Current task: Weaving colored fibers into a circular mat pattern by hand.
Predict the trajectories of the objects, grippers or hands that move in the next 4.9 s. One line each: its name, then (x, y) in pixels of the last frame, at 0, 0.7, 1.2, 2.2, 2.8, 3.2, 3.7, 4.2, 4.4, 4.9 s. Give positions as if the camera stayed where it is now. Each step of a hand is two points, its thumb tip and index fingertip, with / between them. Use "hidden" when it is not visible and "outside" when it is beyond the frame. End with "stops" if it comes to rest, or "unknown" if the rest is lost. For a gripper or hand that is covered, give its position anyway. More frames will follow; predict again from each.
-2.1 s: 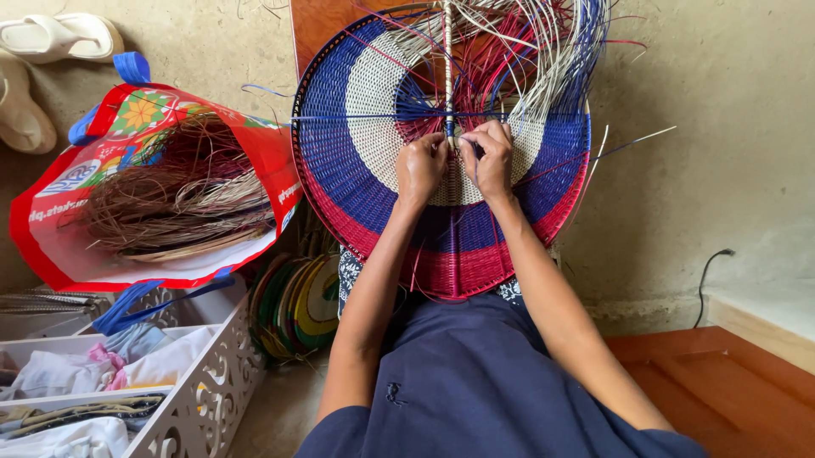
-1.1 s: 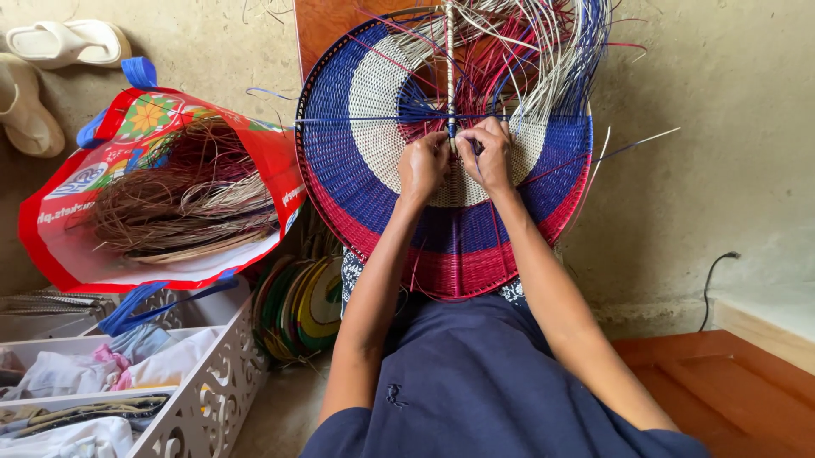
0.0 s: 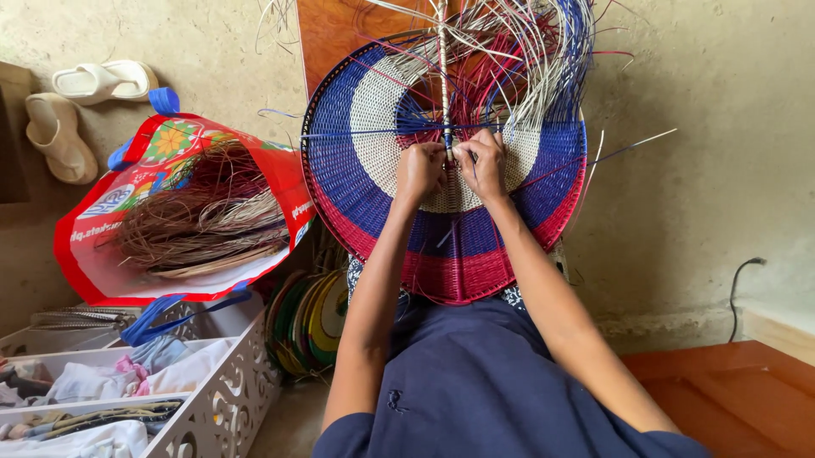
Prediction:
left hand: (449, 155)/(452, 151) (449, 155)/(449, 150) (459, 152)/(457, 148) (461, 151)/(464, 140) (462, 156)/(459, 149) (463, 153)/(464, 143) (451, 143)/(456, 134) (484, 186)/(482, 166) (451, 166)/(450, 158) (447, 156)/(450, 150)
right hand: (454, 147)/(457, 150) (459, 155)/(461, 152) (491, 129)/(489, 119) (463, 148)/(467, 134) (473, 144)/(467, 138) (470, 146)/(465, 141) (467, 148)/(465, 136) (460, 152)/(463, 148) (459, 154)/(463, 148) (457, 158)/(457, 153)

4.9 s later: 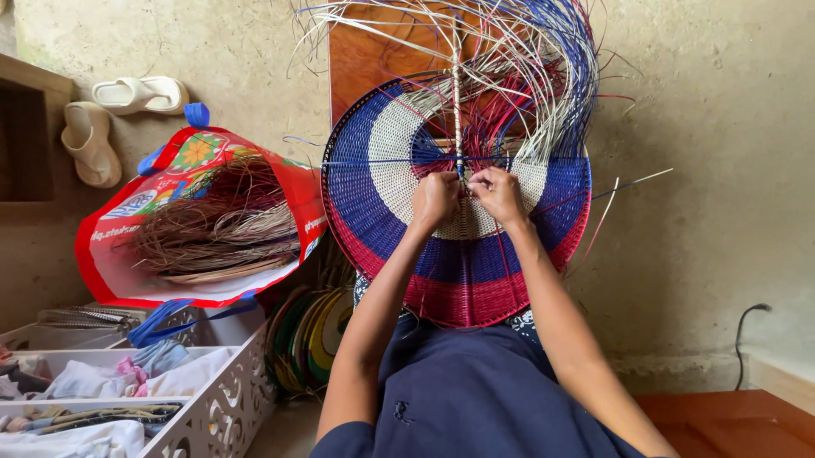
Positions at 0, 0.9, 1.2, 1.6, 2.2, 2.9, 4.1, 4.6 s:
left hand: (458, 184)/(461, 179) (484, 212)/(482, 213) (462, 191)/(465, 183) (478, 185)/(482, 182) (477, 189)/(478, 187) (483, 188)/(480, 190) (478, 190)/(473, 192) (417, 231)/(413, 213)
right hand: (467, 187)/(468, 182) (483, 170)/(483, 169) (475, 183)/(479, 183) (556, 187)/(548, 189) (489, 189)/(487, 186) (521, 159)/(516, 164) (629, 208)/(631, 206) (598, 208)/(593, 210)

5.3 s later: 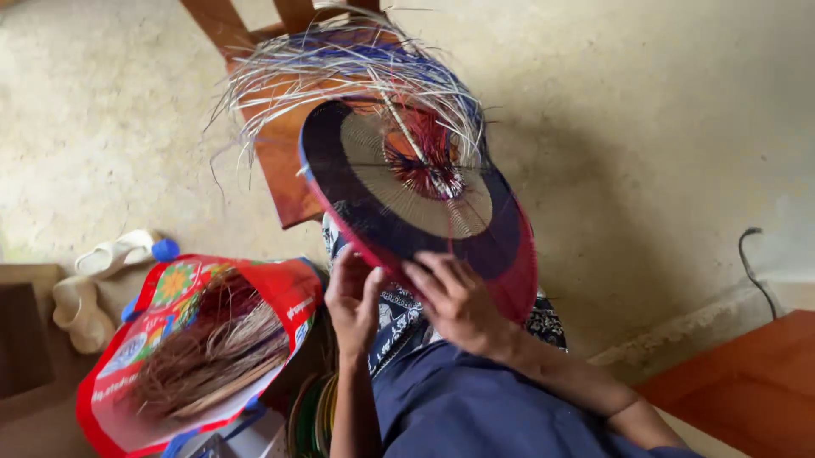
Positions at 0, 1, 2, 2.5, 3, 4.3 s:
round red, blue and cream woven mat: (418, 201) (400, 223) (357, 238) stops
left hand: (379, 270)/(362, 245) (321, 299)/(308, 277) (358, 260)/(347, 245) (383, 231)/(386, 235) (316, 241)/(341, 237) (365, 251)/(353, 258)
right hand: (414, 298)/(405, 268) (470, 325)/(477, 330) (383, 231)/(383, 227) (383, 244)/(387, 237) (391, 245)/(387, 242) (365, 218)/(362, 218)

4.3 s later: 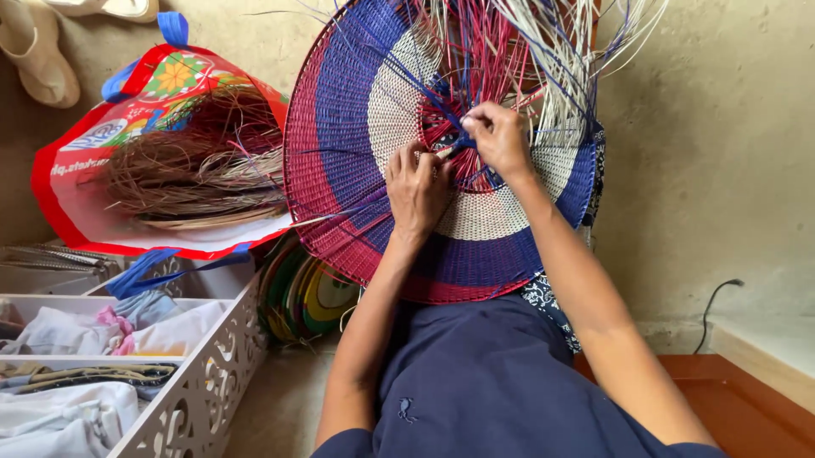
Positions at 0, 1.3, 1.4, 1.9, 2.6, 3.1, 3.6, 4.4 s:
round red, blue and cream woven mat: (441, 148) (443, 147) (443, 148) (444, 147) (450, 149) (448, 147) (447, 153) (456, 155)
right hand: (465, 121)/(462, 119) (476, 132)/(471, 128) (474, 136)/(467, 134) (468, 134)/(470, 129) (470, 126)/(472, 128) (450, 154)/(461, 160) (452, 165)/(458, 163) (457, 161)/(462, 161)

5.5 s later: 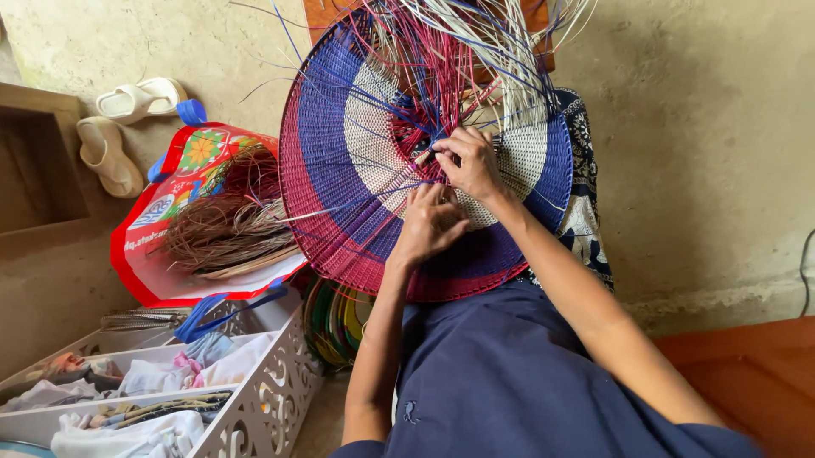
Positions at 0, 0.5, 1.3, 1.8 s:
left hand: (465, 220)/(457, 216) (419, 168)/(411, 165) (422, 169)/(416, 159) (419, 159)/(415, 156)
right hand: (437, 155)/(435, 150) (426, 155)/(429, 153) (425, 153)/(425, 151) (476, 177)/(476, 181)

